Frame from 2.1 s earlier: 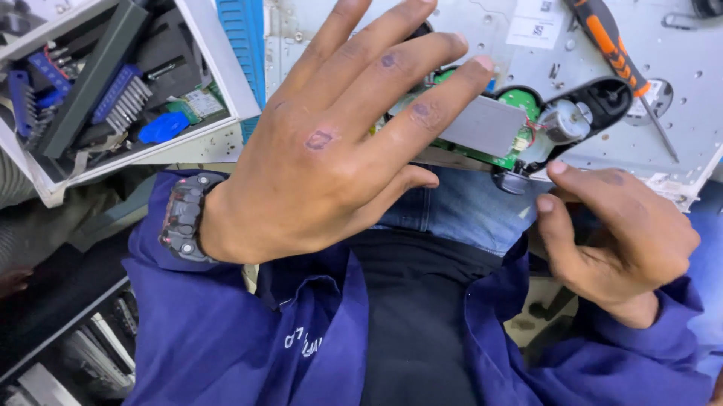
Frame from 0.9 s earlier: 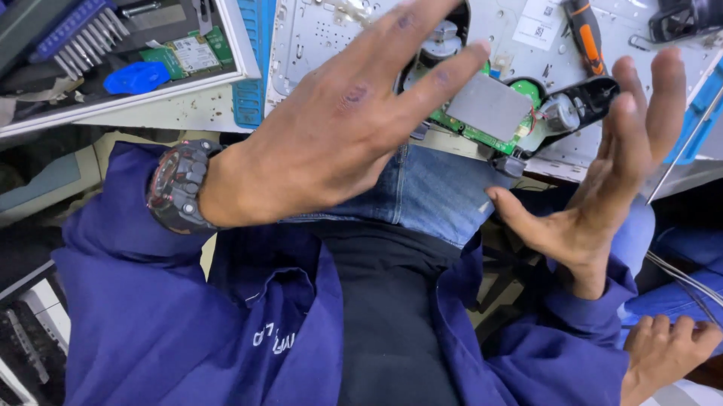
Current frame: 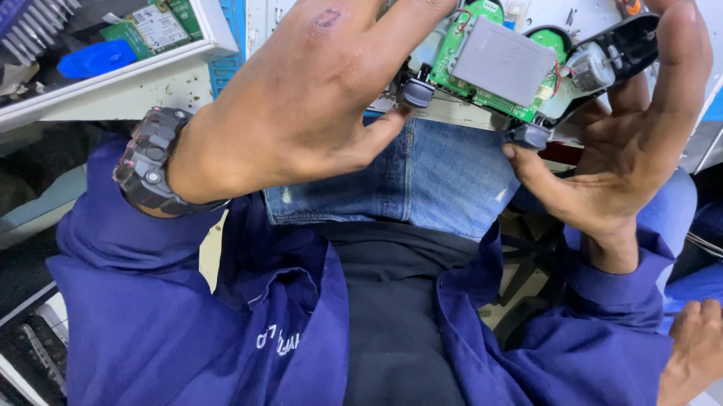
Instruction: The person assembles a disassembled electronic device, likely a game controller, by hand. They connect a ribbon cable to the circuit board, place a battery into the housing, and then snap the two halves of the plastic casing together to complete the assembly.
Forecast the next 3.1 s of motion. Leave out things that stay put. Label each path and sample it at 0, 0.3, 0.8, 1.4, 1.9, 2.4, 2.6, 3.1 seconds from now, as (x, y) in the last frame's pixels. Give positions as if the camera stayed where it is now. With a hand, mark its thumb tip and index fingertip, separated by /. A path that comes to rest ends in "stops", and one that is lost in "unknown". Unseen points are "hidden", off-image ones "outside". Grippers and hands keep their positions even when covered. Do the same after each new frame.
game controller front half with green circuit board and battery: (503, 65) (500, 66) (501, 64) (494, 65) (498, 69) (520, 60) stops
left hand: (390, 101)/outside (407, 101)/outside (403, 105)/(452, 16) (393, 130)/outside (408, 137)/outside (427, 53)/outside (430, 27)/outside (390, 2)/outside
right hand: (511, 140)/(690, 36) (499, 155)/(687, 33) (518, 158)/(665, 20) (524, 165)/(668, 24) (613, 108)/(663, 28) (699, 54)/outside outside outside

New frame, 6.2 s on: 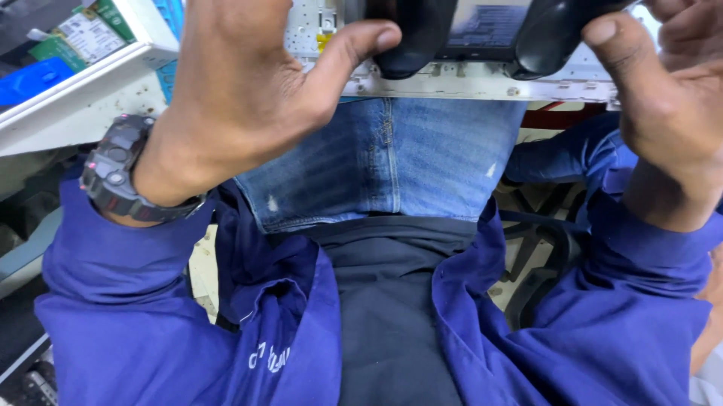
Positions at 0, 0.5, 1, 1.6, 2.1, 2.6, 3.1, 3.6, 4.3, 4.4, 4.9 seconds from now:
game controller front half with green circuit board and battery: hidden hidden (452, 64) (478, 58) (510, 54) (541, 62) outside outside outside outside outside
black controller back shell: hidden hidden (481, 25) (529, 4) outside outside hidden hidden outside outside outside

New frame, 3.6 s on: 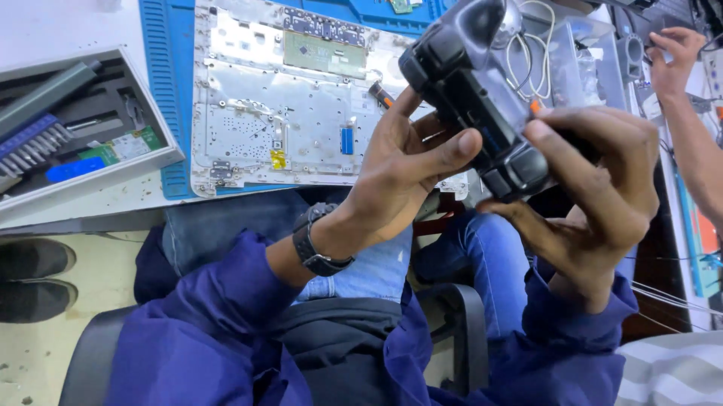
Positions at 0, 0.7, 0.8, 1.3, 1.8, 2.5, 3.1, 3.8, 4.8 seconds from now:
game controller front half with green circuit board and battery: (458, 118) (390, 126) (386, 126) (385, 128) (386, 131) (401, 136) (395, 132) (391, 135) (380, 193)
black controller back shell: (495, 96) (420, 107) (417, 105) (414, 105) (417, 110) (433, 119) (426, 115) (422, 119) (412, 198)
left hand: (473, 146)/(470, 86) (399, 163)/(403, 111) (393, 163)/(400, 109) (387, 169)/(396, 109) (394, 178)/(395, 106) (399, 183)/(385, 100) (396, 184)/(385, 100) (396, 188)/(386, 105) (388, 156)/(431, 164)
right hand: (485, 208)/(535, 129) (420, 168)/(433, 105) (419, 174)/(435, 105) (420, 179)/(438, 116) (419, 185)/(429, 124) (443, 196)/(466, 133) (424, 190)/(449, 122) (428, 189)/(438, 132) (412, 180)/(388, 146)

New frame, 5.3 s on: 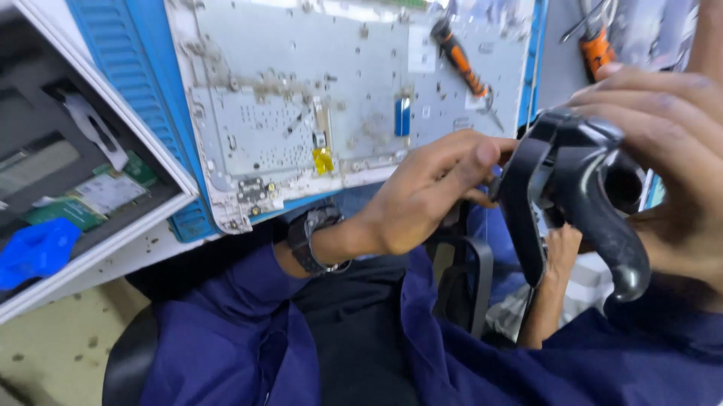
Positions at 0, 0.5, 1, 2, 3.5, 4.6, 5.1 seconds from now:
game controller front half with green circuit board and battery: (520, 197) (476, 144) (466, 154) (501, 152) (505, 144) (495, 144) (512, 144)
black controller back shell: (587, 197) (546, 128) (537, 133) (548, 126) (571, 93) (558, 115) hidden
left hand: (490, 157)/(522, 152) (507, 194)/(497, 94) (510, 199)/(498, 105) (498, 176)/(479, 127) (492, 178)/(480, 99) (492, 179)/(481, 121) (497, 179)/(495, 140)
right hand: (555, 222)/(569, 123) (524, 181)/(537, 91) (518, 208)/(536, 98) (578, 195)/(560, 100) (594, 162)/(585, 88) (577, 176)/(524, 152) unknown

